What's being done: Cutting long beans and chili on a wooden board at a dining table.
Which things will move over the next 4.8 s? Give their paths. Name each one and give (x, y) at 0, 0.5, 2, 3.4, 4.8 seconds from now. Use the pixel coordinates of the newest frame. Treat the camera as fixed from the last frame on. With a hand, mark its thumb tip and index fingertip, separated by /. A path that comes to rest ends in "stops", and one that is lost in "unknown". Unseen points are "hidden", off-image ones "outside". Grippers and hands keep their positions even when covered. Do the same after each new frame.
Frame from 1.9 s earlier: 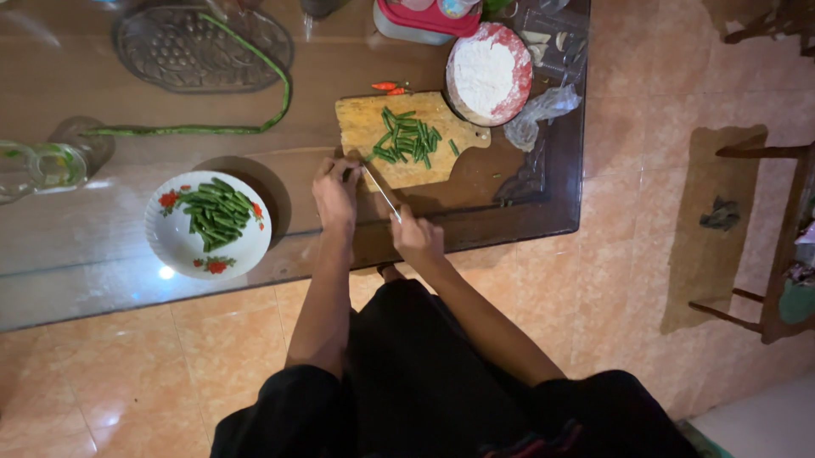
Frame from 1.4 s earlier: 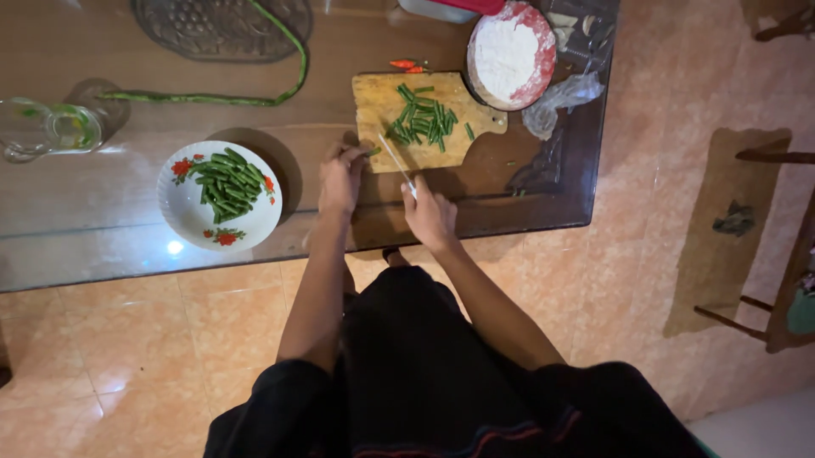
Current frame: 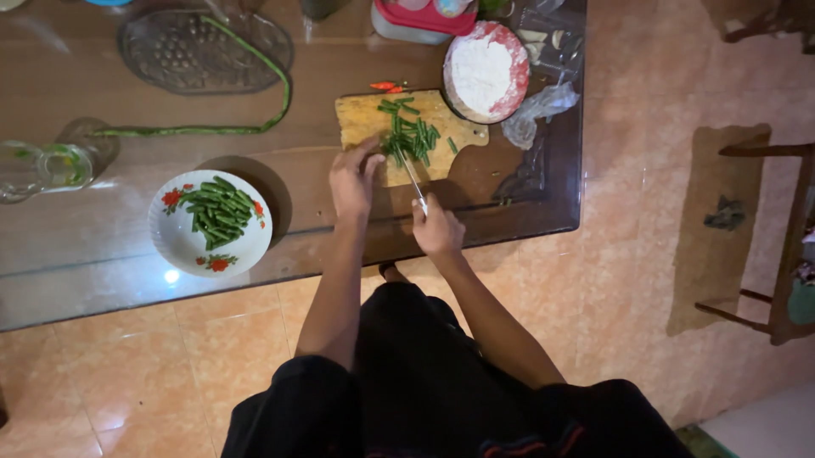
white-handled knife: (414, 182) (387, 192) (402, 190) stops
pile of chopped bean pieces: (410, 137) (410, 137) (387, 128) (216, 212) (216, 212)
left hand: (380, 156)/(375, 146) (331, 201)/(330, 189) (366, 258)/(371, 247) (284, 280)/(282, 269) (303, 262)/(308, 251)
right hand: (415, 202)/(426, 202) (397, 209)/(403, 199) (376, 139)/(388, 99) (285, 193)/(273, 171) (314, 165)/(312, 160)

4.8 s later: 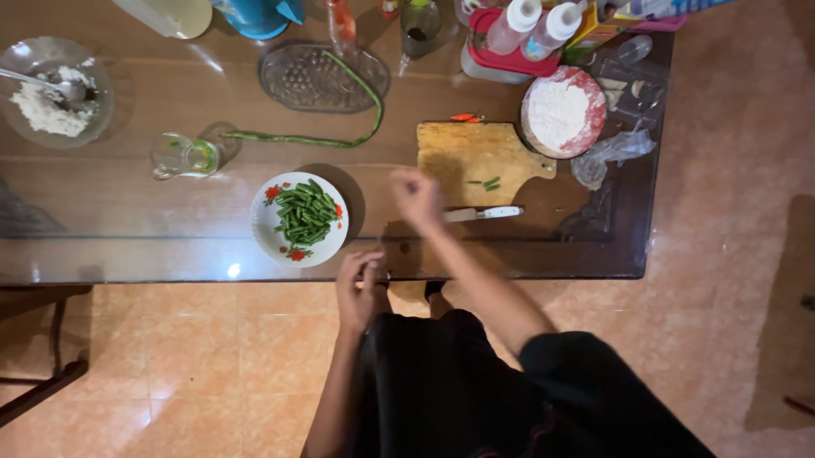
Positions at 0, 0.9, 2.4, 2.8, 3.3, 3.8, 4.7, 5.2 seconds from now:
whole long bean: (346, 144) (346, 144) (346, 144) (346, 144) (346, 144) (337, 138) (428, 199) (426, 192)
left hand: (374, 263)/(380, 254) (435, 208)/(434, 196) (407, 250)/(401, 239) (329, 270)/(326, 261) (310, 229)/(307, 217) (253, 228)/(251, 217) (366, 162)/(380, 145) (457, 178)/(443, 174)
right hand: (395, 180)/(393, 176) (498, 200)/(502, 184) (448, 204)/(451, 197) (457, 189)/(461, 174) (412, 178)/(413, 167) (319, 146)/(319, 120) (469, 230)/(467, 227) (506, 229)/(509, 210)

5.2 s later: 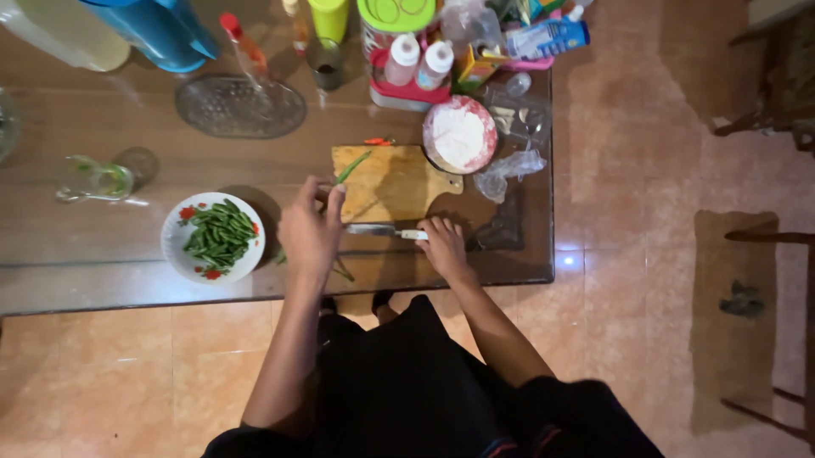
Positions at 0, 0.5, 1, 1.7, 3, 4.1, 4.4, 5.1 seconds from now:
white-handled knife: (390, 232) (428, 266) (420, 211) (408, 220) (403, 218) (406, 205) (400, 204) (413, 198)
whole long bean: (325, 204) (320, 226) (324, 241) (325, 235) (327, 234) (314, 250) (324, 234) (325, 234)
left hand: (340, 186)/(330, 184) (386, 210)/(390, 192) (399, 199)/(395, 191) (395, 196)/(393, 195) (390, 186)/(392, 176) (388, 190)/(387, 178) stops
right hand: (420, 241)/(421, 223) (445, 279)/(444, 277) (426, 239)/(433, 229) (418, 249)/(423, 231) (406, 248)/(412, 238) (405, 236)/(412, 231) (405, 237)/(411, 226) (410, 226)/(419, 222)

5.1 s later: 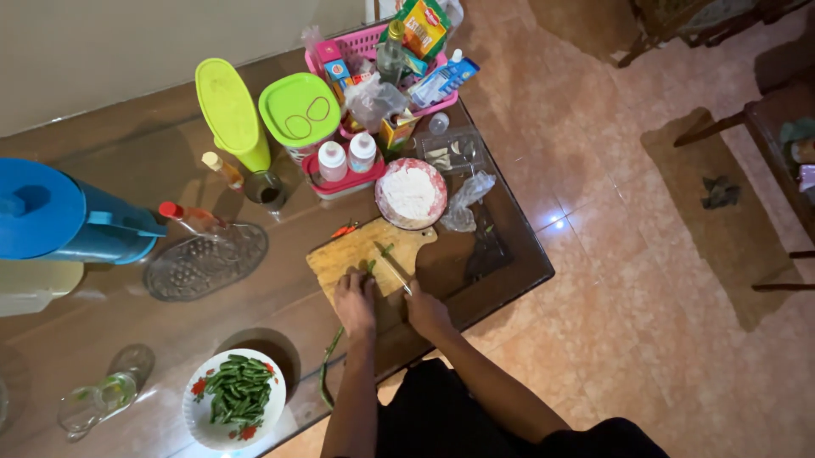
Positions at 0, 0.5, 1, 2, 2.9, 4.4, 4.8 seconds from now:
white-handled knife: (396, 270) (393, 288) (395, 283) (370, 293) (380, 298) (370, 292) (366, 290)
whole long bean: (332, 346) (335, 343) (331, 353) (327, 367) (328, 361) (342, 301) (346, 298)
left hand: (371, 279)/(364, 270) (368, 281)/(364, 277) (370, 300)/(354, 282) (358, 306)/(354, 304) (352, 299)/(344, 296) (340, 310)/(334, 304) (338, 314)/(333, 311)
right hand: (405, 297)/(412, 289) (410, 310)/(413, 299) (403, 309)/(406, 300) (397, 321)/(394, 300) (398, 319)/(399, 306) (393, 314)/(393, 293) (391, 310)/(391, 291)

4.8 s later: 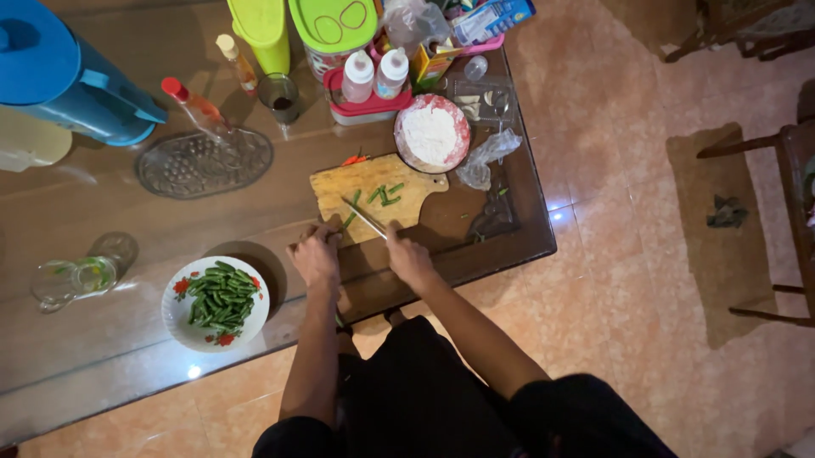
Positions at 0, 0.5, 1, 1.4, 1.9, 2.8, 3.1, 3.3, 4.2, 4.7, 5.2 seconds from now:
white-handled knife: (368, 221) (368, 229) (365, 228) (377, 231) (363, 223) (366, 228) (361, 212) (370, 226) (361, 231) (364, 247) (355, 238)
whole long bean: (348, 223) (345, 224) (344, 224) (344, 198) (337, 204) (336, 208) (342, 220) (338, 214) (337, 214) (332, 236) (331, 225)
left hand: (337, 236)/(332, 233) (340, 229)/(335, 226) (341, 230)/(335, 228) (344, 224)/(333, 206) (331, 217)/(331, 206) (328, 216)/(331, 201) (337, 228)/(329, 222) (339, 218)/(333, 208) (336, 228)/(334, 215) (334, 247)/(317, 241) (333, 236)/(326, 236)
right hand: (390, 246)/(393, 228) (384, 252)/(388, 237) (377, 256)/(383, 244) (382, 254)/(391, 238) (372, 249)/(379, 236) (375, 254)/(383, 234) (374, 242)/(379, 230) (381, 252)/(385, 235) (370, 257)/(373, 240) (378, 263)/(382, 250) (375, 266)/(375, 246)

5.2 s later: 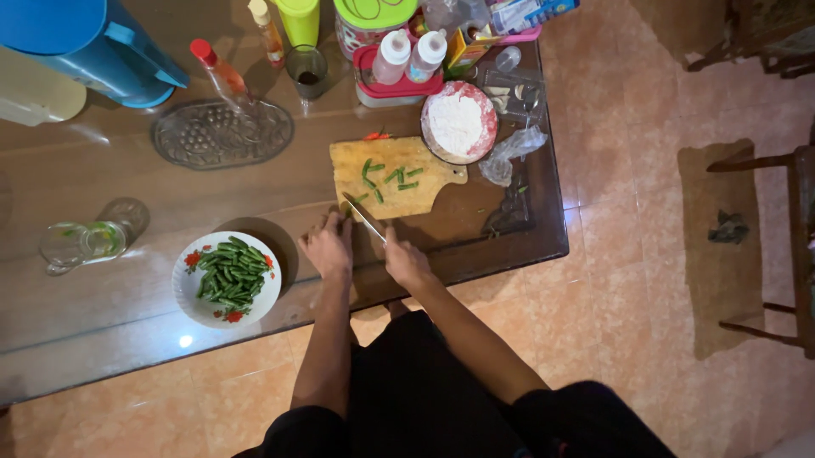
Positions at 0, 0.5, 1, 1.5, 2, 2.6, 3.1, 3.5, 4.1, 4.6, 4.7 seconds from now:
white-handled knife: (368, 223) (388, 204) (376, 212) (362, 198) (371, 215) (365, 206) (374, 206) (366, 206) (370, 210) (361, 206) (368, 201)
whole long bean: (346, 207) (355, 186) (347, 200) (348, 199) (346, 197) (343, 196) (343, 193) (339, 195) (338, 195) (336, 198) hidden
left hand: (348, 219)/(340, 218) (354, 198)/(344, 192) (352, 213)/(341, 199) (342, 207)/(345, 203) (346, 201)/(343, 195) (343, 205)/(341, 198) (349, 189)/(343, 189) (348, 193)/(344, 190) (343, 199)/(338, 191) stops
right hand: (386, 253)/(388, 233) (392, 231)/(401, 217) (387, 236)/(392, 223) (373, 224)/(379, 214) (382, 240)/(390, 224) (381, 232)/(388, 207) (384, 230)/(391, 216) (380, 234)/(385, 215) (380, 233)/(386, 217) (377, 232)/(382, 212) (380, 226)/(386, 215)

